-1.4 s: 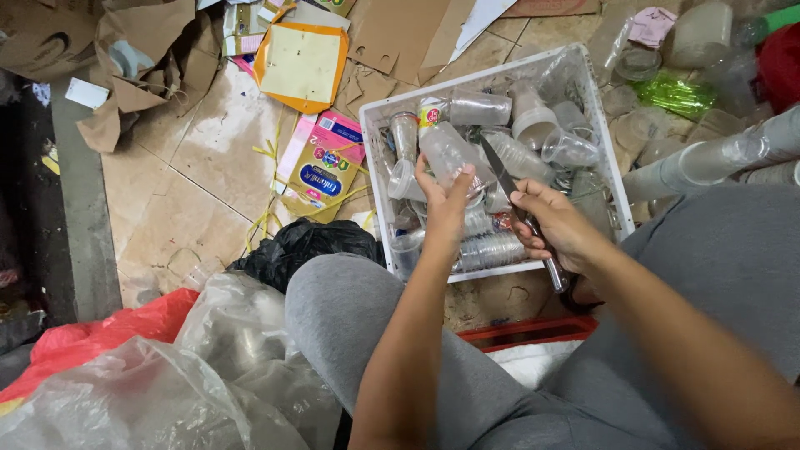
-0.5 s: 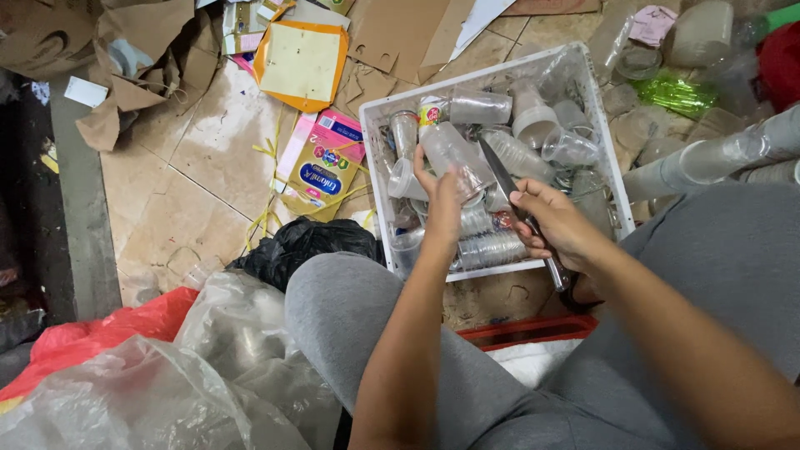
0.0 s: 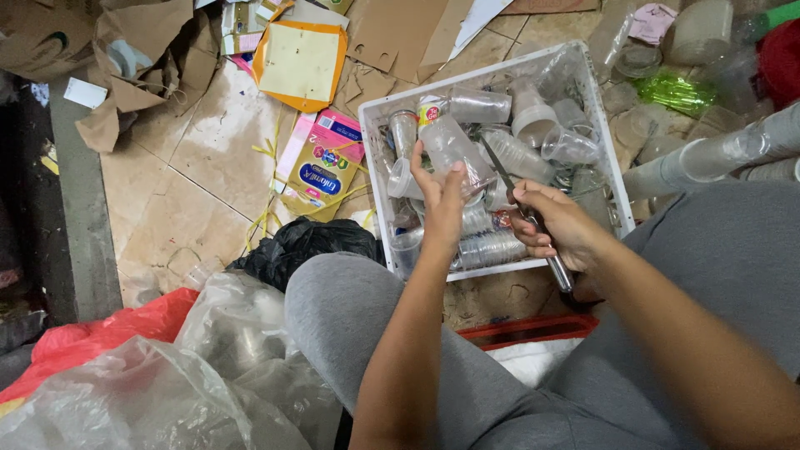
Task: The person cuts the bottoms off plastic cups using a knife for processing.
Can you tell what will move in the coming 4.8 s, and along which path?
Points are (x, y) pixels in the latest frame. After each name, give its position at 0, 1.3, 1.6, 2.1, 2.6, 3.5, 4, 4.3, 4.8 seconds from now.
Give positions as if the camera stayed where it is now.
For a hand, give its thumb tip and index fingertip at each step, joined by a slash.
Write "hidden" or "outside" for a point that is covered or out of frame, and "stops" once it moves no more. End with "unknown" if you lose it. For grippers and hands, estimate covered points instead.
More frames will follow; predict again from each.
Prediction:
clear plastic cup: (456, 157) (455, 157) (456, 158) (451, 162) (461, 159) (476, 168) (480, 168) (480, 171) (489, 174)
knife with dark handle: (526, 211) (521, 210) (520, 209) (526, 202) (532, 190) (548, 177) stops
left hand: (458, 162)/(418, 142) (457, 165)/(418, 142) (454, 163)/(422, 141) (436, 164)/(415, 151) (437, 161)/(477, 169) (435, 154)/(484, 163) (438, 151)/(490, 164) (451, 160)/(484, 170) (452, 161)/(492, 170)
right hand: (519, 191)/(515, 200) (513, 194)/(510, 200) (515, 195)/(510, 200) (521, 183)/(518, 187) (527, 179)/(527, 176) (526, 184)/(539, 163) (525, 181)/(539, 161) (526, 182)/(534, 164) (528, 185)/(533, 170)

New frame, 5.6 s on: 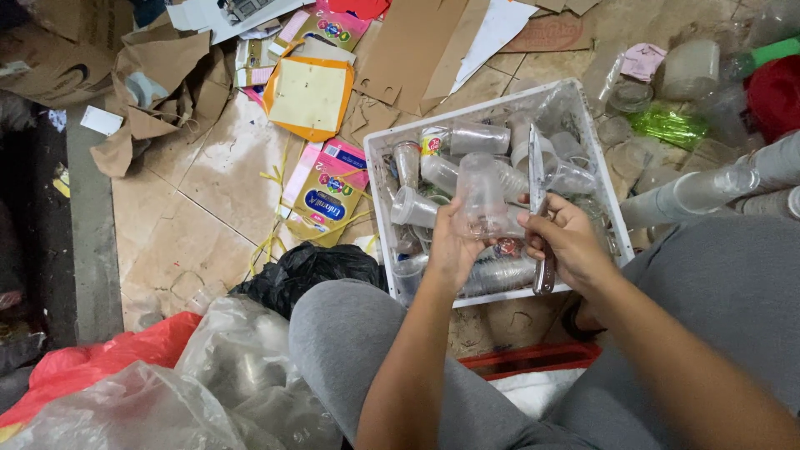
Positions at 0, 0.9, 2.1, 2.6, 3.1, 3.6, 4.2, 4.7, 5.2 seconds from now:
clear plastic cup: (485, 199) (466, 184) (461, 200) (463, 201) (462, 198) (460, 197) (457, 195) (461, 198) (466, 199)
knife with dark handle: (540, 210) (540, 207) (518, 233) stops
left hand: (455, 199)/(477, 188) (459, 197)/(459, 182) (446, 200)/(429, 180) (458, 198)/(431, 175) (465, 199)/(431, 176) (465, 199)/(429, 176) (461, 197)/(423, 174) (467, 200)/(429, 180) (475, 204)/(431, 179)

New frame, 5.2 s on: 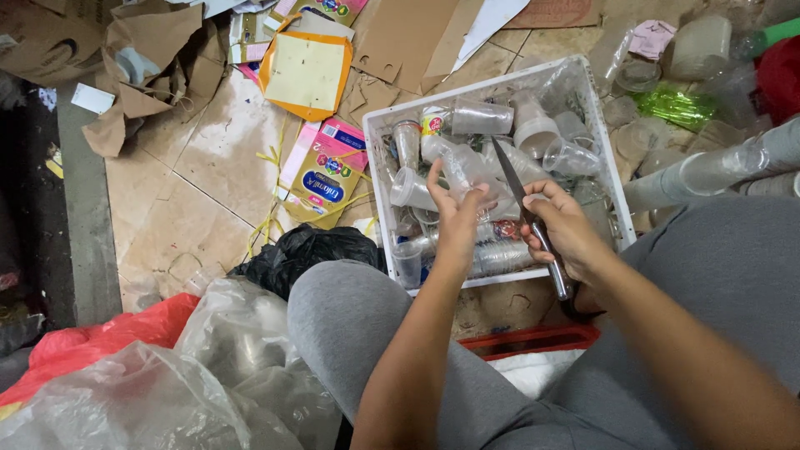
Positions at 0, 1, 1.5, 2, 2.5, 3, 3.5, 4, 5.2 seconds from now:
clear plastic cup: (472, 181) (464, 178) (459, 175) (458, 173) (456, 173) (459, 173) (488, 186) (492, 192) (500, 195)
knife with dark handle: (531, 217) (527, 219) (527, 219) (526, 218) (526, 219) (527, 219) (537, 196) (545, 196) (559, 189)
left hand: (481, 186)/(436, 161) (480, 185)/(429, 162) (477, 182)/(425, 159) (477, 181)/(423, 159) (468, 180)/(419, 159) (472, 180)/(426, 155) (485, 184)/(457, 158) (494, 191)/(462, 158) (495, 186)/(471, 159)
right hand: (528, 199)/(522, 191) (525, 200)/(519, 193) (523, 201)/(517, 193) (523, 202)/(520, 194) (522, 204)/(518, 195) (522, 203)/(519, 194) (522, 212)/(525, 195) (520, 222)/(529, 190) (534, 200)/(549, 180)

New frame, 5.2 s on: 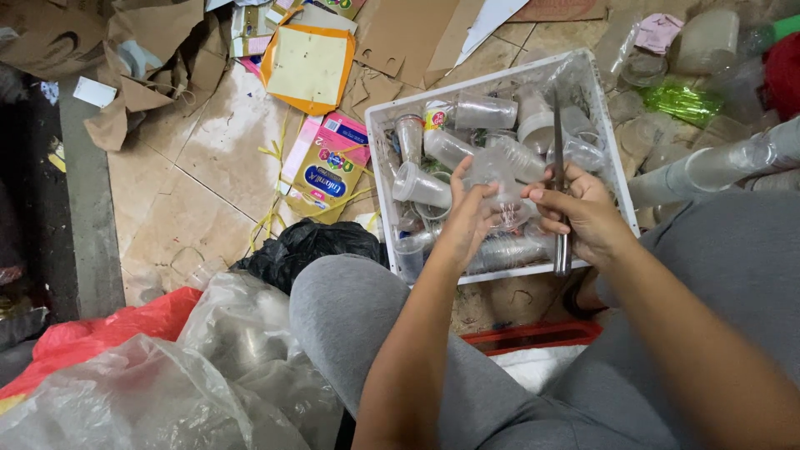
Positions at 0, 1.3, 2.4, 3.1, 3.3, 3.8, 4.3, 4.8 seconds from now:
clear plastic cup: (500, 190) (501, 189) (477, 179) (422, 161) (421, 159) (421, 159) (421, 162) (438, 170)
knife with dark handle: (560, 184) (563, 194) (557, 190) (519, 206) (517, 208) (516, 208) (517, 206) (517, 200)
left hand: (496, 181)/(471, 154) (496, 184)/(472, 155) (468, 182)/(445, 158) (424, 157)/(394, 165) (433, 160)/(388, 165) (427, 156)/(396, 162) (421, 157)/(399, 164) (437, 162)/(415, 168)
right hand: (534, 195)/(550, 175) (538, 193)/(553, 175) (578, 161)/(551, 175) (508, 210)/(515, 221) (512, 212)/(518, 221) (513, 211)/(517, 223) (514, 208)/(519, 224) (513, 202)/(517, 212)

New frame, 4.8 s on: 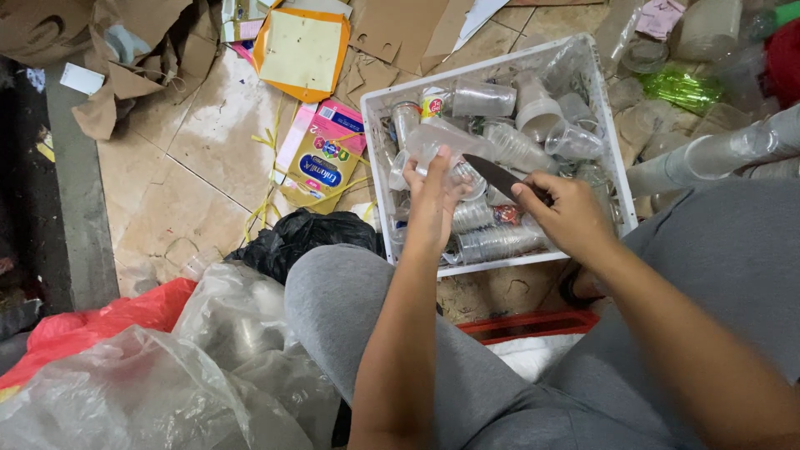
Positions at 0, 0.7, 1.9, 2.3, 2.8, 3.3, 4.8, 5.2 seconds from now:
left hand: (441, 150)/(418, 156) (453, 152)/(424, 162) (451, 151)/(429, 156) (456, 152)/(431, 159) (437, 151)/(424, 159) (450, 152)/(432, 156) (450, 157)/(434, 160) (454, 156)/(434, 163)

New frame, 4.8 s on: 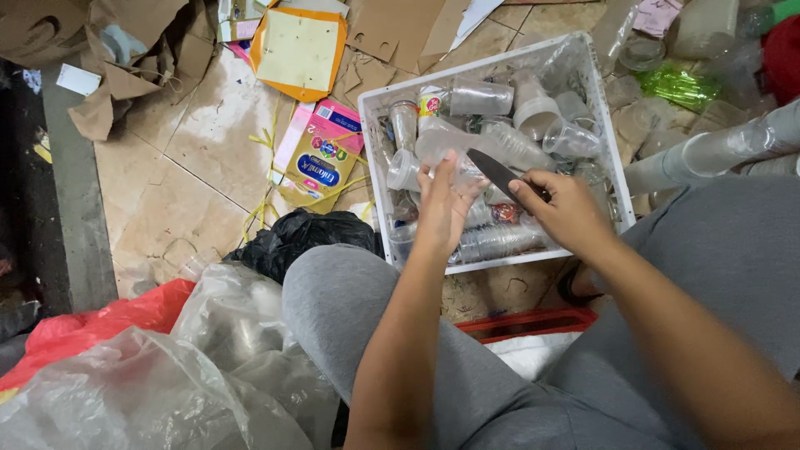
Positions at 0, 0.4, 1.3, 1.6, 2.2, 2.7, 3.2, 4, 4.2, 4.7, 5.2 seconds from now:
clear plastic cup: (450, 160) (453, 166) (451, 160) (454, 164) (451, 163) (431, 151) (421, 145) (437, 152) (444, 152) (461, 153) (457, 155)
knife with dark handle: (520, 188) (519, 190) (520, 183) (518, 185) (515, 185) (518, 184) (519, 188) (533, 178) (536, 175) (532, 179) (530, 184)
left hand: (448, 157)/(432, 161) (452, 156)/(432, 164) (438, 157)/(436, 173) (451, 161)/(437, 169) (446, 155)/(437, 164) (422, 152)/(407, 160) (434, 149)/(389, 153) (410, 156)/(416, 159) (413, 152)/(422, 163) (445, 151)/(433, 146) (438, 151)/(429, 145)
right hand: (518, 188)/(521, 205) (515, 189)/(518, 206) (517, 183)/(522, 203) (512, 182)/(516, 201) (512, 186)/(516, 204) (519, 183)/(522, 204) (520, 190)/(520, 195) (527, 182)/(531, 196) (531, 179)/(536, 192) (535, 171)/(537, 200) (533, 180)/(538, 207)

